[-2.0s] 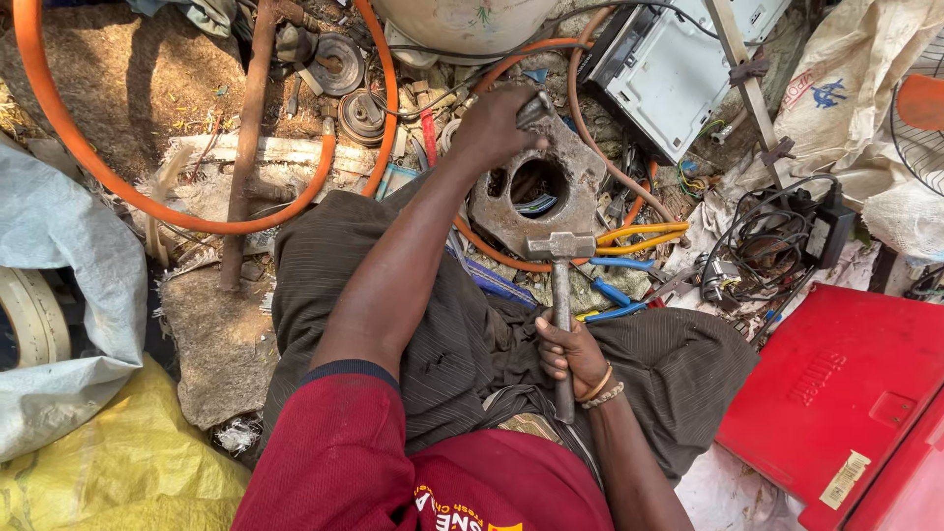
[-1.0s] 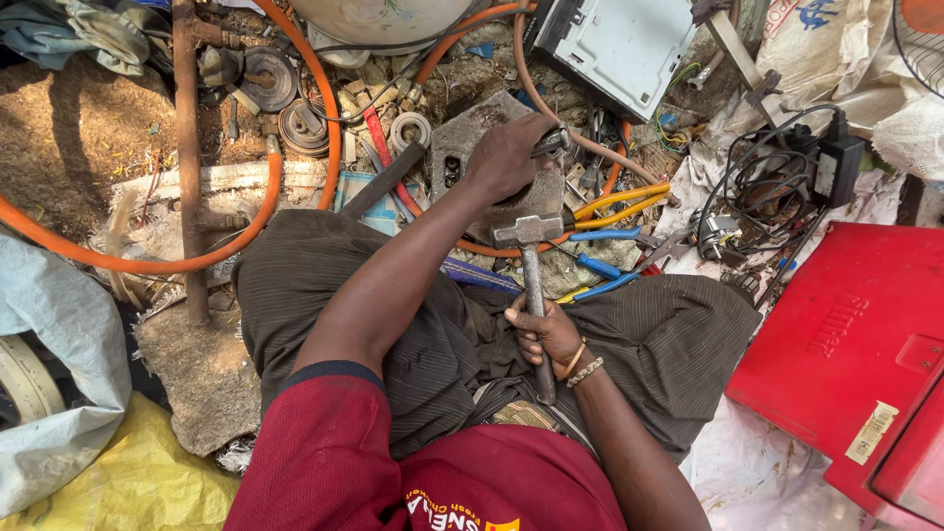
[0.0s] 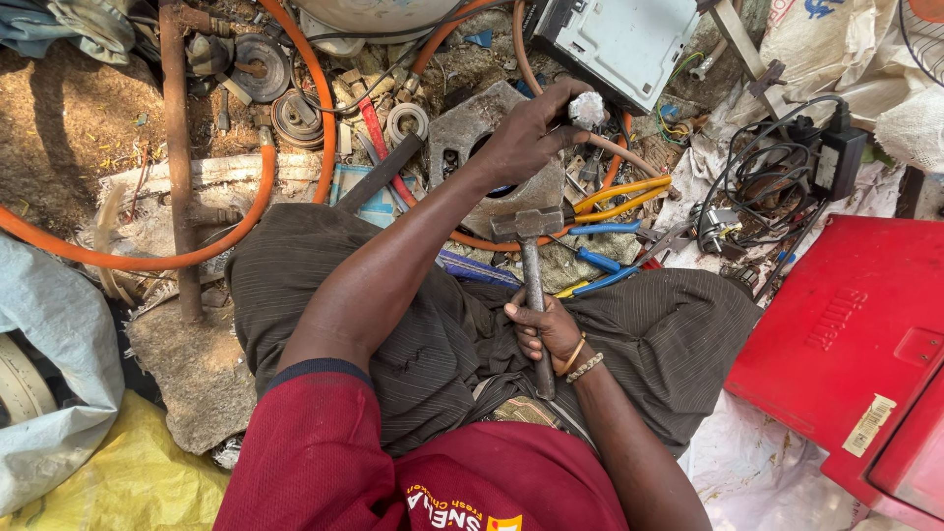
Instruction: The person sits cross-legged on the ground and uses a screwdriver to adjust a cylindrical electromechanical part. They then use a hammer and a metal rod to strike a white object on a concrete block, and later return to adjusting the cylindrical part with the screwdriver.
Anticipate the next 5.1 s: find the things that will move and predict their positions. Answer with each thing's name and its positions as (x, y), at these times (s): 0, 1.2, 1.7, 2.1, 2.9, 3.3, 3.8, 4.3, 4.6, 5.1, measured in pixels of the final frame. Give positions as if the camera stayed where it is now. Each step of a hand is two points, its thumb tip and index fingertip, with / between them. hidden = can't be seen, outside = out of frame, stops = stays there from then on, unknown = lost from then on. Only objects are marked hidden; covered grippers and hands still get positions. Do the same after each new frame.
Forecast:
steel hammer: (531, 273) (845, 314) (891, 322) (638, 256) (540, 318) stops
short metal rod with flattened shiny head: (583, 115) (609, 132) (610, 133) (576, 70) (586, 150) (578, 169) (576, 143) (460, 20) (489, 42) (538, 44)
small whitish metal ring: hidden hidden hidden hidden (618, 181) (612, 203) (605, 198) (496, 180) (517, 135) (534, 125)
left hand: (585, 139)/(593, 96) (595, 145)/(614, 120) (595, 144)/(605, 128) (585, 98)/(584, 101) (610, 177)/(607, 174) (604, 199)/(595, 199) (580, 144)/(582, 170) (480, 45)/(457, 24) (513, 62)/(490, 39) (560, 74)/(551, 45)
right hand: (510, 307)/(516, 309) (836, 284)/(802, 280) (926, 310)/(929, 312) (598, 308)/(611, 315) (604, 272)/(612, 256) (611, 219)/(628, 196) (595, 208)/(617, 188) (493, 192)/(504, 170) (506, 144)/(521, 124) (528, 152)/(549, 131)

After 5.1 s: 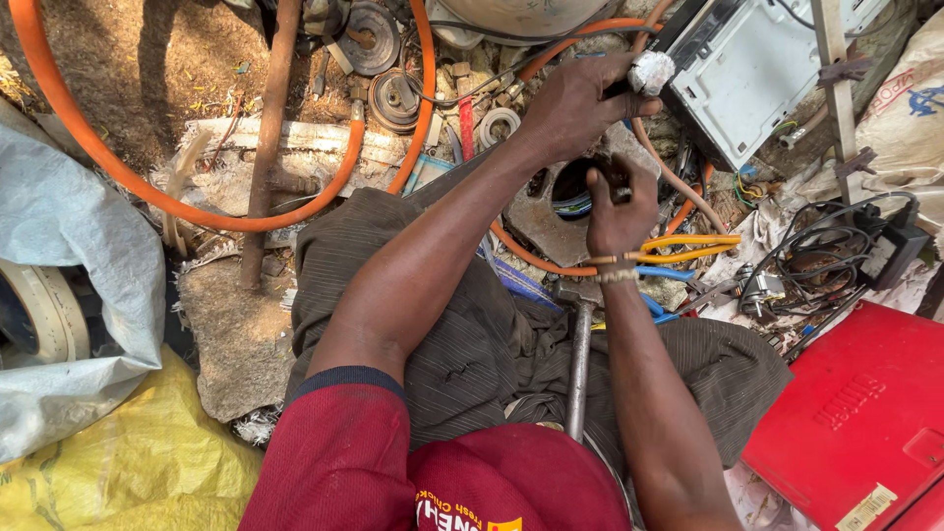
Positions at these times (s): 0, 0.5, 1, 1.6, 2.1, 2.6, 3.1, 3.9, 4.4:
steel hammer: (581, 347) (579, 342) (589, 334) (585, 334) (625, 340) (737, 255) (742, 256) outside (802, 249)
short metal rod with flattened shiny head: (643, 77) (638, 128) (638, 106) (656, 129) (669, 157) (671, 173) (671, 170) (672, 180) (665, 177)
left hand: (659, 112)/(653, 79) (636, 152)/(635, 119) (611, 141)/(619, 108) (650, 165)/(639, 144) (658, 179)/(642, 169) (660, 196)/(661, 178) (653, 185)/(646, 181) (649, 192)/(640, 185) (648, 186)/(639, 184)
right hand: (592, 175)/(618, 160) (560, 340)/(599, 304) (585, 332)/(581, 308) (574, 332)/(571, 305) (602, 351)/(634, 309) (693, 280)/(735, 239) (706, 284)/(722, 260) (885, 333)/(912, 304) (736, 274)/(741, 261)

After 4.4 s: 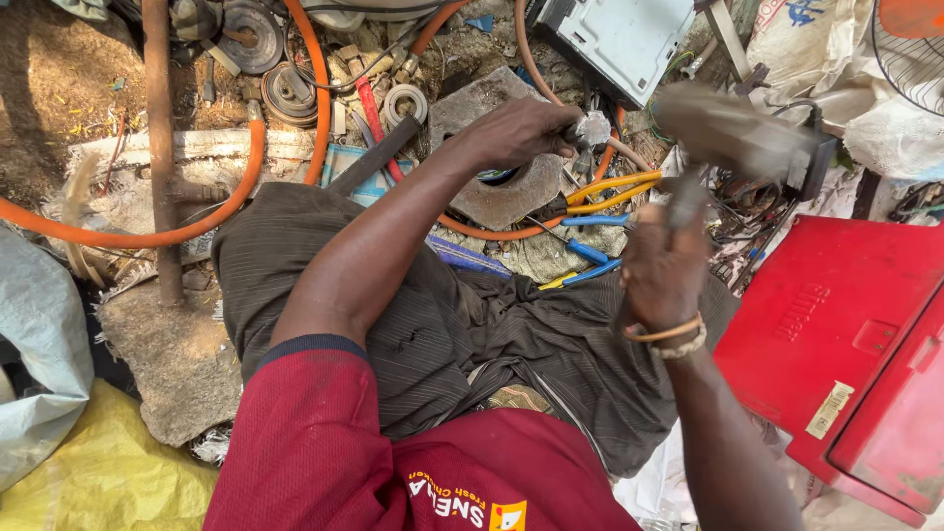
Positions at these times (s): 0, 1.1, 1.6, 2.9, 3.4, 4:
steel hammer: (701, 165) (534, 304) (540, 291) (533, 322) stops
short metal rod with flattened shiny head: (587, 131) (577, 112) (575, 153) (595, 281) (673, 213) (660, 220)
left hand: (572, 142)/(565, 142) (578, 146)/(572, 127) (561, 167)/(560, 148) (582, 284)/(586, 264) (403, 136)/(398, 117) (362, 103)/(349, 86)
right hand: (650, 202)/(657, 191) (525, 295)/(515, 294) (533, 284)/(558, 257) (588, 271)/(600, 247) (680, 212)/(694, 204) (651, 212)/(669, 200)

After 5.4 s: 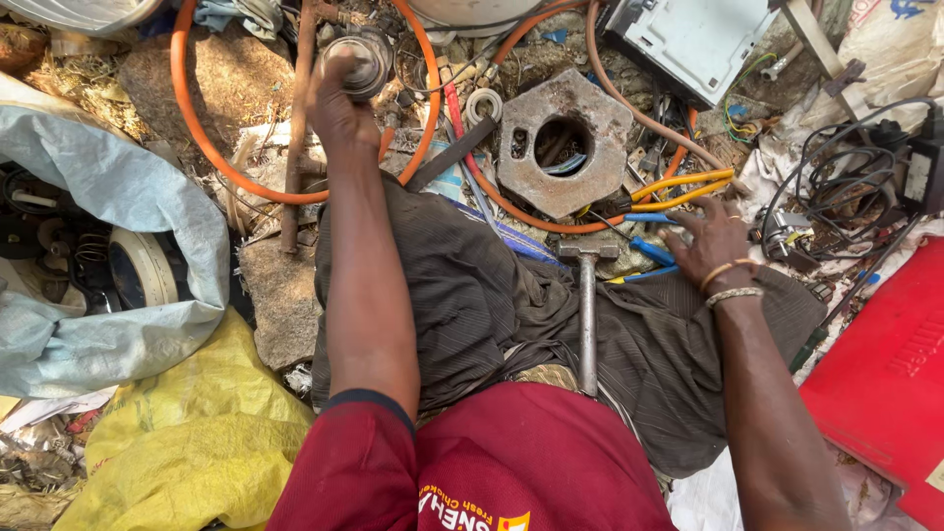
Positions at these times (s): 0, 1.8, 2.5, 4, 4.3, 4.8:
cylindrical electromechanical part: (357, 65) (370, 80) (427, 161) (480, 164) (494, 176) (497, 189)
blue-handled screwdriver: (643, 246) (643, 246) (633, 217) (558, 244) (572, 235) (583, 223)
left hand: (354, 53)/(322, 42) (326, 37)/(362, 22) (380, 127)/(416, 116) (448, 124)/(511, 118) (469, 132)/(535, 135) (484, 143)/(540, 151)

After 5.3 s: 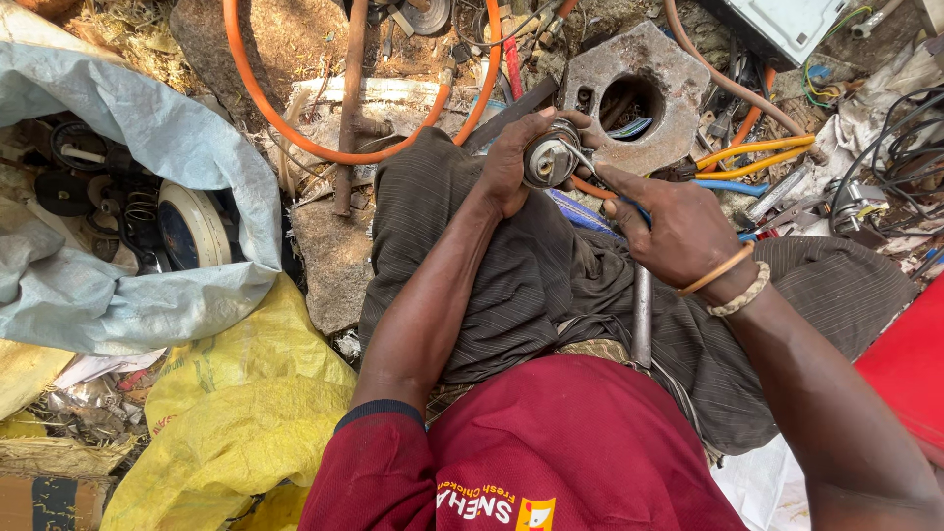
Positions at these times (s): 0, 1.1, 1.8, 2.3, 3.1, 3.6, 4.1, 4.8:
cylindrical electromechanical part: (550, 156) (540, 151) (550, 158) (552, 156) (571, 183) (530, 131) (561, 134) (576, 123)
blue-handled screwdriver: (617, 193) (557, 177) (625, 195) (615, 189) (614, 147) (582, 218) (611, 151) (684, 200)
left hand: (542, 109)/(583, 118) (518, 108)/(550, 106) (539, 114)/(581, 117) (544, 120)/(578, 118) (581, 162)/(602, 156) (509, 106)/(539, 93) (543, 106)/(563, 90) (582, 123)/(587, 96)
right hand: (609, 207)/(602, 171) (546, 180)/(561, 135) (610, 212)/(604, 174) (579, 180)/(596, 167) (604, 168)/(617, 171) (558, 219)/(558, 234) (584, 166)/(585, 147) (662, 191)/(644, 198)

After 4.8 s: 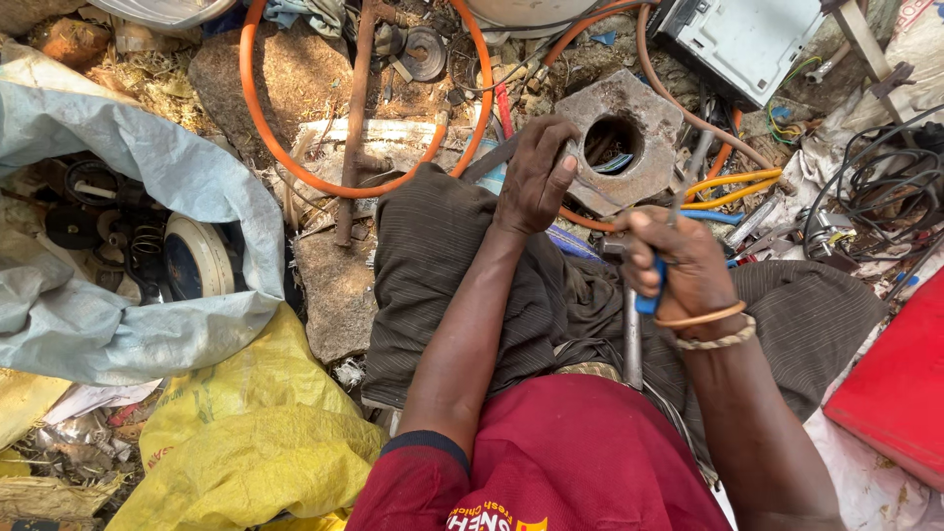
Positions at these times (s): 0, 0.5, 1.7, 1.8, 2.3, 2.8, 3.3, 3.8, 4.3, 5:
cylindrical electromechanical part: (563, 159) (528, 156) (524, 151) (526, 153) (533, 155) (541, 154) (546, 173) (528, 168) (541, 163) (548, 175)
blue-handled screwdriver: (667, 229) (696, 211) (597, 198) (605, 190) (598, 198) (603, 185) (639, 188) (598, 196) (615, 192) (634, 193)
left hand: (569, 159)/(572, 135) (500, 129)/(538, 116) (491, 121)/(538, 109) (494, 122)/(543, 113) (508, 124)/(553, 114) (525, 127)/(561, 117) (543, 146)/(577, 144) (507, 138)/(551, 129) (522, 131)/(567, 125) (536, 139)/(582, 143)
right hand: (645, 220)/(629, 227) (709, 140)/(706, 135) (590, 211)/(595, 177) (598, 204)/(600, 177) (596, 208)/(599, 186) (609, 200)/(609, 181) (653, 183)/(634, 181) (610, 203)/(596, 192) (625, 219)/(625, 191) (655, 221)/(638, 197)

